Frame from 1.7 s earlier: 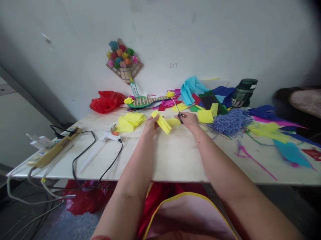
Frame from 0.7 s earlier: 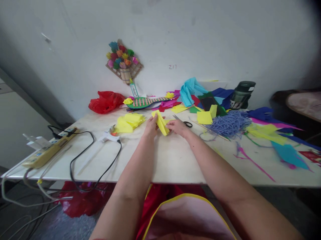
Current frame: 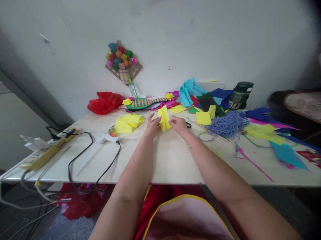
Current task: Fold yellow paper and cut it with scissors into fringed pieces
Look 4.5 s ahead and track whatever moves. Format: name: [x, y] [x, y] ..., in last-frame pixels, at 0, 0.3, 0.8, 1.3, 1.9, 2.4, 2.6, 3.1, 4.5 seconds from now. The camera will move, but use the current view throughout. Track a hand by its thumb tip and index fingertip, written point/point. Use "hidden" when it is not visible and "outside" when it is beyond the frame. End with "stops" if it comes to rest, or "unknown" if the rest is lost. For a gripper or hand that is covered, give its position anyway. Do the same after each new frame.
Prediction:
folded yellow paper piece: [164, 119] [164, 119] [163, 116] [162, 116] [165, 117] [165, 116] [165, 116] [166, 119] [137, 116]
left hand: [161, 117]/[154, 114] [165, 121]/[162, 117] [160, 118]/[156, 118] [160, 117]/[159, 116] [160, 117]/[161, 118] [159, 116]/[160, 117] [158, 116]/[159, 118] [163, 120]/[164, 118] [134, 117]/[126, 120]
right hand: [170, 122]/[169, 123] [168, 121]/[168, 122] [173, 119]/[173, 119] [174, 119]/[174, 112] [174, 118]/[174, 112] [173, 117]/[175, 110] [174, 116]/[175, 112] [177, 113]/[177, 116] [179, 115]/[178, 117]

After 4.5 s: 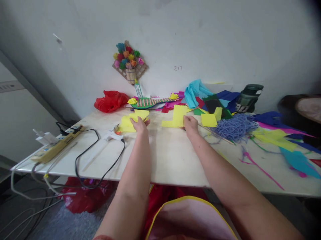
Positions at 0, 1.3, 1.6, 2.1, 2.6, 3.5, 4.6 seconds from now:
yellow paper sheet: [180, 115] [188, 115] [187, 117] [183, 122] hidden hidden hidden
long yellow paper strip: [168, 124] [173, 123] [171, 116] [176, 114] [175, 117] [173, 117] [170, 123]
left hand: [139, 116]/[131, 119] [164, 126]/[166, 127] [159, 123]/[161, 123] [168, 121]/[167, 121] [168, 119]/[165, 116] [168, 119]/[168, 120] [169, 120]/[161, 113]
right hand: [184, 116]/[183, 118] [192, 118]/[193, 112] [192, 121]/[189, 117] [190, 110]/[184, 116] [180, 118]/[181, 116] [180, 115]/[180, 117] [174, 121]/[172, 122]

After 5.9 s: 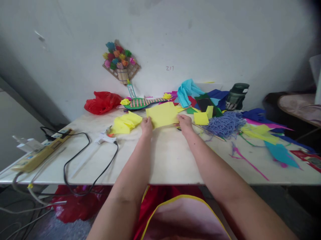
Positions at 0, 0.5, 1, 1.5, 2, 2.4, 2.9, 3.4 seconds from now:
left hand: [151, 116]/[151, 121] [152, 117]/[153, 119] [154, 118]/[154, 118] [156, 116]/[157, 115] [154, 115]/[156, 115] [151, 115]/[151, 116] [155, 116]/[156, 118] [156, 116]/[157, 119]
right hand: [177, 115]/[176, 116] [180, 114]/[178, 115] [177, 114]/[177, 116] [175, 116]/[177, 111] [170, 121]/[171, 119] [173, 118]/[175, 119] [179, 114]/[179, 116] [180, 112]/[179, 115]

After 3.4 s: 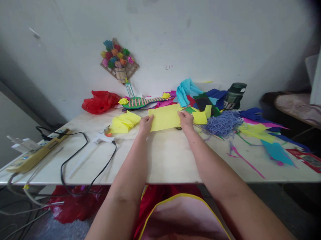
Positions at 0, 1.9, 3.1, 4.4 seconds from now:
left hand: [154, 115]/[155, 118] [152, 112]/[157, 110] [161, 128]/[157, 128] [160, 131]/[160, 131]

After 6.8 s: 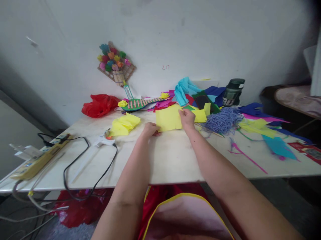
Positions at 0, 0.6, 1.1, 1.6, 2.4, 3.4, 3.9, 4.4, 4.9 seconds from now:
long yellow paper strip: [169, 118] [169, 117] [170, 117] [170, 116] [167, 120] [162, 120] stops
left hand: [161, 129]/[160, 130] [159, 128]/[157, 130] [159, 127]/[156, 130] [159, 128]/[155, 129] [157, 123]/[156, 125] [149, 116]/[149, 120] [150, 115]/[151, 119] [151, 118]/[151, 120] [154, 119]/[154, 119]

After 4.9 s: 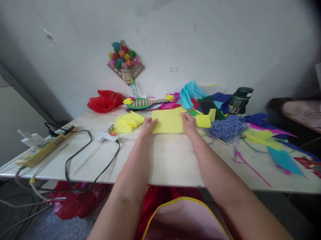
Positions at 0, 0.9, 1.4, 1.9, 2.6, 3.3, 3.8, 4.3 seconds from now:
yellow paper sheet: hidden [178, 122] [179, 123] [178, 122] [178, 111] [164, 116] [186, 109] [166, 114]
long yellow paper strip: [168, 121] [159, 122] hidden hidden [165, 124] [162, 126] [166, 124] [163, 123]
left hand: [159, 119]/[158, 120] [152, 119]/[152, 119] unknown
right hand: [182, 113]/[181, 119] [186, 121]/[183, 117] [183, 125]/[184, 125] [184, 124]/[185, 124] [183, 115]/[182, 115] [164, 127]/[162, 125] [189, 115]/[188, 114] [166, 126]/[164, 124]

